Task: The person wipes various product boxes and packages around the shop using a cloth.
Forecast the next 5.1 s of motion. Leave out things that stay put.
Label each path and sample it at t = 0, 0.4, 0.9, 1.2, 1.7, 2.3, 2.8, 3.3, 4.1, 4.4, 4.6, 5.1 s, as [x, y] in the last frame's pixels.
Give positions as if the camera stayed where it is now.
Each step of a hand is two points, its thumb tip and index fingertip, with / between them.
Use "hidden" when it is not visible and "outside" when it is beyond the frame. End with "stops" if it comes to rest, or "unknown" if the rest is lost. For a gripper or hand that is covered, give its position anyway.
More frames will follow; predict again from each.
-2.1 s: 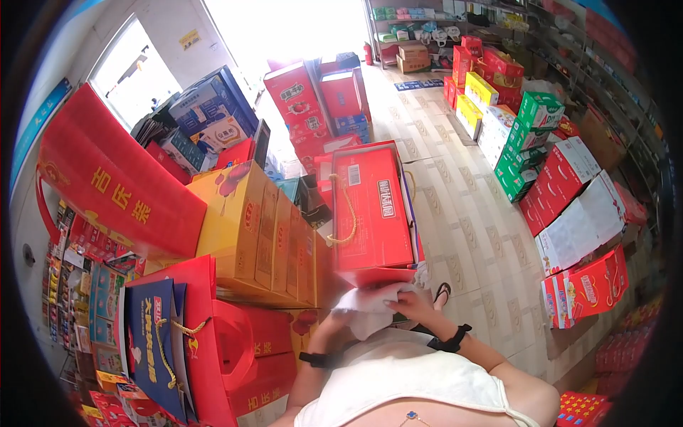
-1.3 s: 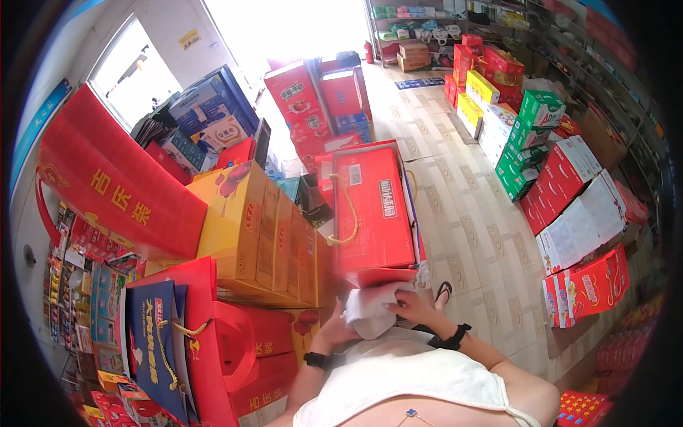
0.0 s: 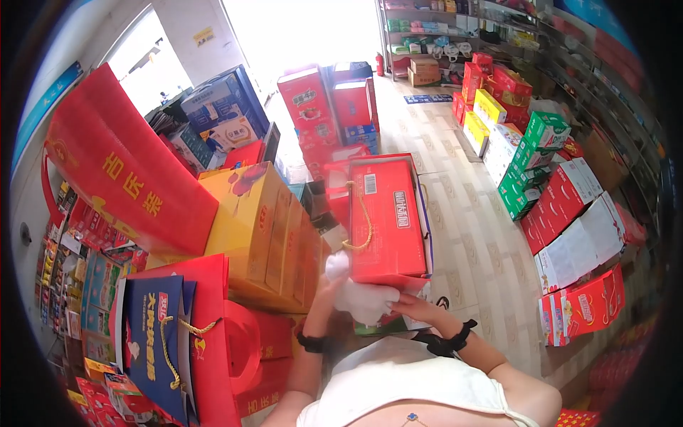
white cloth: [363, 297] [369, 307] [405, 321] [419, 323] [366, 327] [395, 324] [418, 322] [444, 313] [391, 328] [338, 303] [264, 346] [214, 391]
left hand: [343, 273]/[347, 267] [363, 276]/[367, 274] [390, 313]/[388, 313] [407, 315]/[403, 312] [358, 328]/[358, 324] [383, 324]/[378, 323] [414, 315]/[414, 313] [436, 317]/[442, 310] [392, 353]/[375, 348] [333, 391]/[299, 381] outside outside
right hand: [387, 305]/[380, 299] [376, 306]/[372, 305] [423, 323]/[420, 322] [436, 334]/[432, 335] [379, 329]/[387, 325] [404, 330]/[412, 330] [430, 333]/[436, 338] [462, 310]/[453, 313] [416, 322]/[407, 316] [375, 326]/[364, 305] [300, 375]/[292, 353] [260, 424]/[248, 418]

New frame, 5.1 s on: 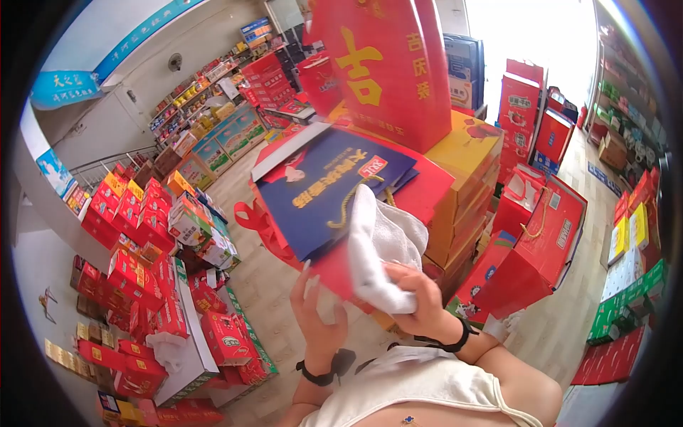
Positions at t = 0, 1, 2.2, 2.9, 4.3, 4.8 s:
white cloth: [384, 248] [465, 170] [475, 156] [490, 274] [572, 240] [563, 249]
left hand: [337, 300]/[316, 278] [477, 225]/[484, 198] [496, 171]/[485, 159] [522, 263]/[524, 226] [570, 278]/[572, 268] [541, 298]/[536, 291]
right hand: [386, 302]/[396, 287] [455, 202]/[455, 177] [464, 183]/[468, 167] [508, 266]/[504, 237] [543, 283]/[550, 269] [524, 301]/[527, 290]

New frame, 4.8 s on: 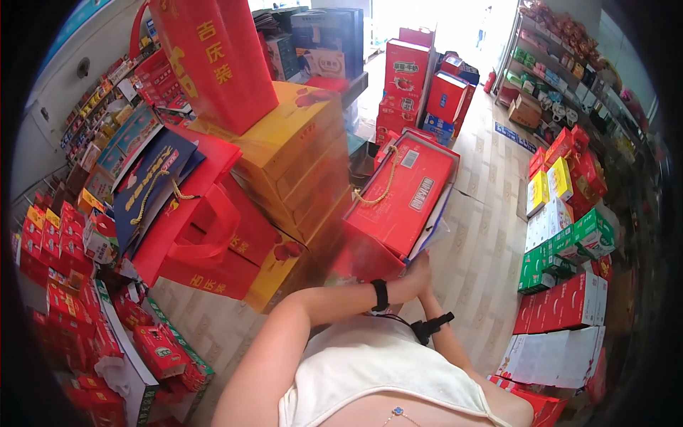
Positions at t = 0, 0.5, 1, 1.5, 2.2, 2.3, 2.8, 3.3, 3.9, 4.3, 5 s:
white cloth: [441, 211] [435, 220] [429, 228] [415, 261] [421, 248] [416, 255] [410, 272] [402, 282] [383, 293] [398, 268] [383, 281]
left hand: [428, 264]/[422, 256] [410, 264]/[418, 252] [430, 250]/[429, 244] [409, 288]/[414, 278] [422, 255]/[416, 250] [418, 262]/[413, 258] [412, 279]/[408, 270] [388, 299]/[398, 280] [375, 291]/[375, 282] [377, 264]/[375, 250] [365, 271]/[361, 261]
right hand: [410, 267]/[413, 256] [413, 260]/[415, 253] [424, 242]/[423, 240] [412, 265]/[409, 262] [415, 264]/[414, 259] [410, 277]/[406, 274] [406, 296]/[398, 290] [410, 295]/[408, 283] [391, 287]/[395, 281] [411, 274]/[414, 264] [394, 286]/[399, 279]

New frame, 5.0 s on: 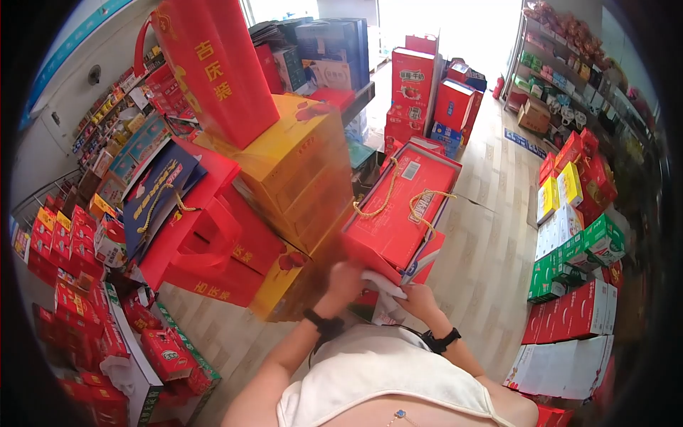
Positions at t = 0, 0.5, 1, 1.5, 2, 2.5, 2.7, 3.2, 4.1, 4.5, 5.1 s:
white cloth: [384, 292] [375, 252] [393, 238] [329, 290] [290, 297] [352, 327] [394, 328] [442, 331] [478, 287] [536, 230] [509, 208]
left hand: [367, 282]/[363, 272] [365, 269]/[363, 261] [373, 271]/[369, 252] [316, 318]/[304, 306] [277, 323]/[269, 312] [332, 336]/[329, 323] [370, 339]/[370, 327] [424, 345]/[425, 333] [466, 301]/[461, 288] [530, 241]/[528, 232] [513, 215]/[509, 207]
right hand: [394, 297]/[400, 291] [410, 291]/[411, 272] [400, 283]/[393, 264] [331, 318]/[317, 304] [294, 327]/[278, 310] [346, 352]/[346, 334] [390, 354]/[391, 337] [442, 353]/[444, 339] [485, 300]/[482, 285] [541, 244]/[538, 226] [517, 220]/[505, 207]

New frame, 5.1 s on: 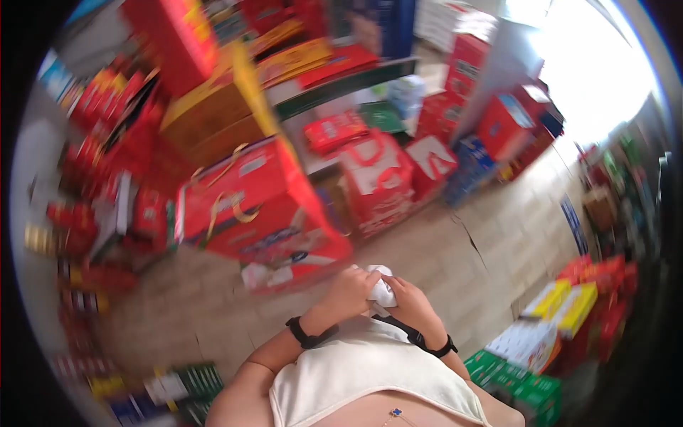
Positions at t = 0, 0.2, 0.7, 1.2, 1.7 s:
white cloth: [381, 286] [316, 309] [179, 331] [117, 248] [127, 182]
left hand: [372, 297]/[372, 285] [311, 319]/[307, 302] [177, 335]/[170, 327] [114, 252]/[110, 247] [119, 182]/[120, 178]
right hand: [381, 306]/[381, 280] [329, 322]/[316, 299] [185, 332]/[175, 320] [123, 250]/[119, 242] [134, 186]/[134, 182]

